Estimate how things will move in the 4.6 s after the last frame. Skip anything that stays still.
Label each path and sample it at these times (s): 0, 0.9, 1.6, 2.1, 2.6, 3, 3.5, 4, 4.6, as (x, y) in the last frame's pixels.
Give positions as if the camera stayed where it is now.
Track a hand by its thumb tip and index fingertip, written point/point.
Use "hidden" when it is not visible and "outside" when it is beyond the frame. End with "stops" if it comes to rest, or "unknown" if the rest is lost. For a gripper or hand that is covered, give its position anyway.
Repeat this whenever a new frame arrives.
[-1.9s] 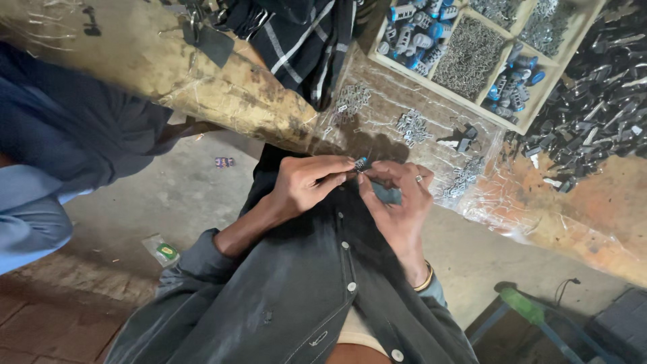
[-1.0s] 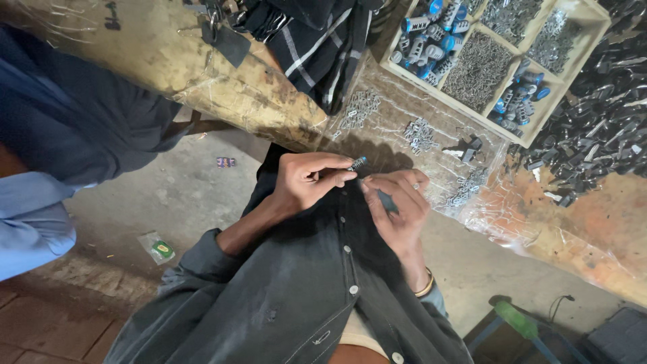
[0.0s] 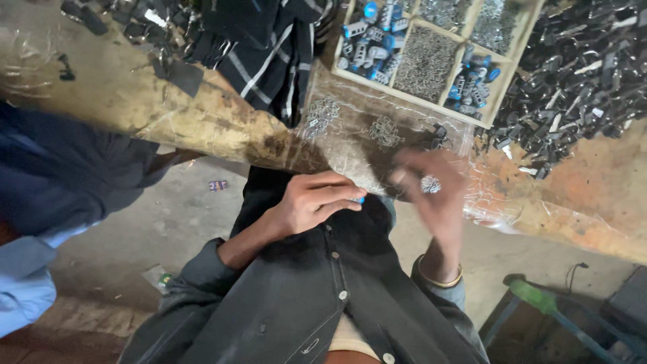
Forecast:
black-headed keys on a ring: (438, 136) (389, 202) hidden hidden hidden hidden hidden hidden hidden
black-headed keys on a ring: hidden hidden hidden hidden (536, 196) (460, 147) hidden hidden hidden
left hand: (355, 204)/(363, 192) (348, 199)/(350, 186) (342, 226)/(338, 202) (360, 200)/(367, 183) (471, 107)/(461, 93) (488, 105)/(482, 85) (429, 75)/(445, 41) (412, 72)/(423, 50) (418, 70)/(417, 48)
right hand: (396, 176)/(405, 160) (373, 202)/(377, 188) (510, 135)/(517, 132) (499, 162)/(510, 162) (528, 172)/(530, 187) (456, 159)/(476, 144) (435, 97)/(439, 83) (443, 63)/(452, 51) (436, 61)/(439, 47)

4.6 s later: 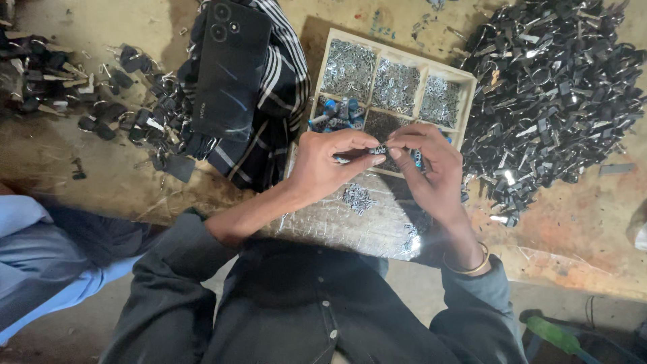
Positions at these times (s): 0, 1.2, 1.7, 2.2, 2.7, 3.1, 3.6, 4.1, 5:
right hand: (392, 151)/(392, 142) (386, 157)/(384, 147) (389, 147)/(393, 141) (384, 148)/(386, 141) (387, 148)/(390, 141) (382, 148)/(379, 141) (389, 152)/(385, 141) (387, 144)/(388, 139) (385, 151)/(384, 142)

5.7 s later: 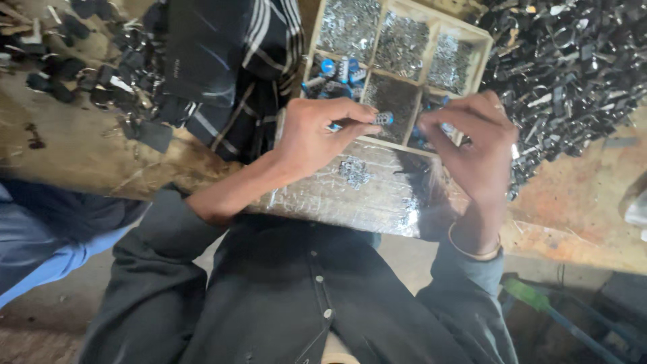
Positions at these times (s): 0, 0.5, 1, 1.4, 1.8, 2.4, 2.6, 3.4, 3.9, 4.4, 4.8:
blue-capped metal lock cylinder: (382, 119) (373, 148) (326, 231) (326, 228) (312, 227) (304, 228) (331, 231) (330, 231) (327, 229) (315, 226) (316, 225)
left hand: (371, 127)/(370, 115) (361, 153)/(357, 140) (319, 238)/(318, 224) (319, 237)/(315, 226) (302, 237)/(300, 229) (300, 237)/(295, 227) (325, 239)/(321, 228) (320, 239)/(319, 229) (320, 239)/(318, 232) (311, 236)/(307, 225) (310, 235)/(307, 224)
right hand: (427, 129)/(427, 116) (406, 204)/(414, 196) (367, 246)/(367, 243) (341, 237)/(354, 228) (319, 238)/(318, 226) (328, 237)/(329, 236) (367, 225)/(366, 218) (341, 245)/(348, 241) (332, 239)/(337, 233) (338, 245)/(339, 243) (324, 238)/(330, 235)

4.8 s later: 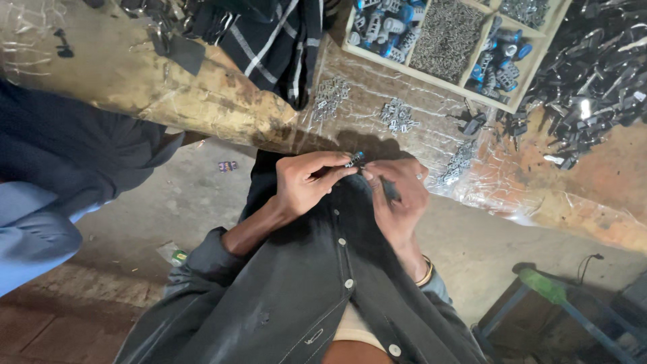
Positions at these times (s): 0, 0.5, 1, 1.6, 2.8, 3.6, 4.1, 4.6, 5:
blue-capped metal lock cylinder: (355, 160) (350, 159) (343, 153) (343, 151) (303, 138) (326, 147) (327, 146) (312, 143) (315, 141)
left hand: (348, 170)/(346, 157) (341, 168)/(339, 156) (336, 165)/(332, 149) (335, 164)/(332, 151) (299, 152)/(292, 140) (320, 161)/(315, 147) (322, 160)/(315, 148) (308, 158)/(299, 148) (311, 153)/(303, 143)
right hand: (365, 172)/(373, 167) (377, 158)/(389, 132) (360, 163)/(377, 136) (369, 179)/(372, 168) (326, 162)/(331, 137) (351, 170)/(348, 163) (333, 157)/(353, 143) (347, 118)/(347, 98) (347, 150)/(366, 118)

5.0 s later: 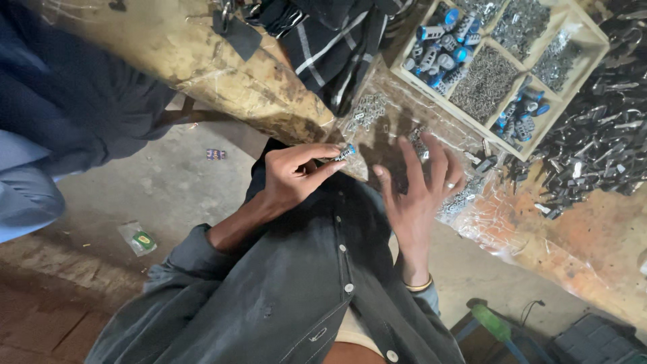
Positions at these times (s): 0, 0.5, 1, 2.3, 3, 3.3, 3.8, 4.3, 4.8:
blue-capped metal lock cylinder: (345, 153) (355, 159) (366, 164) (397, 180) (385, 181) (400, 276) hidden hidden hidden
black-headed keys on a ring: (483, 163) (483, 163) (483, 163) (492, 205) (413, 192) hidden hidden hidden hidden
left hand: (337, 163)/(333, 152) (349, 166)/(351, 148) (358, 174)/(360, 161) (388, 185)/(396, 175) (378, 184)/(385, 172) (367, 213)/(365, 200) (369, 199)/(367, 189) (428, 173)/(431, 159) (487, 121)/(494, 114)
right hand: (373, 167)/(398, 142) (381, 192)/(379, 181) (374, 176)/(384, 174) (506, 218)/(518, 207) (390, 190)/(399, 178) (417, 226)/(418, 221) (526, 179)/(550, 170) (514, 184)/(529, 171) (525, 191)/(534, 187)

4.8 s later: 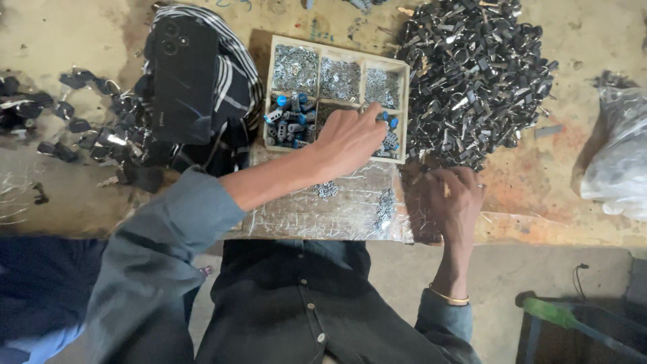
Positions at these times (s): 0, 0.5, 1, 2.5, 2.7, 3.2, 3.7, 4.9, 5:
blue-capped metal lock cylinder: hidden hidden (336, 126) (331, 114) (329, 118) (330, 118) (331, 120) stops
black-headed keys on a ring: hidden (431, 192) (387, 175) (362, 156) (362, 156) (362, 156) (362, 156) hidden hidden
left hand: (364, 143)/(365, 136) (381, 145)/(380, 130) (335, 132)/(337, 119) (326, 126)/(325, 111) (328, 128)/(325, 113) stops
right hand: (434, 179)/(437, 172) (409, 181)/(417, 187) (366, 164)/(369, 156) (348, 115)/(352, 105) (344, 122)/(341, 111) (340, 120)/(335, 109) (340, 123)/(337, 114) stops

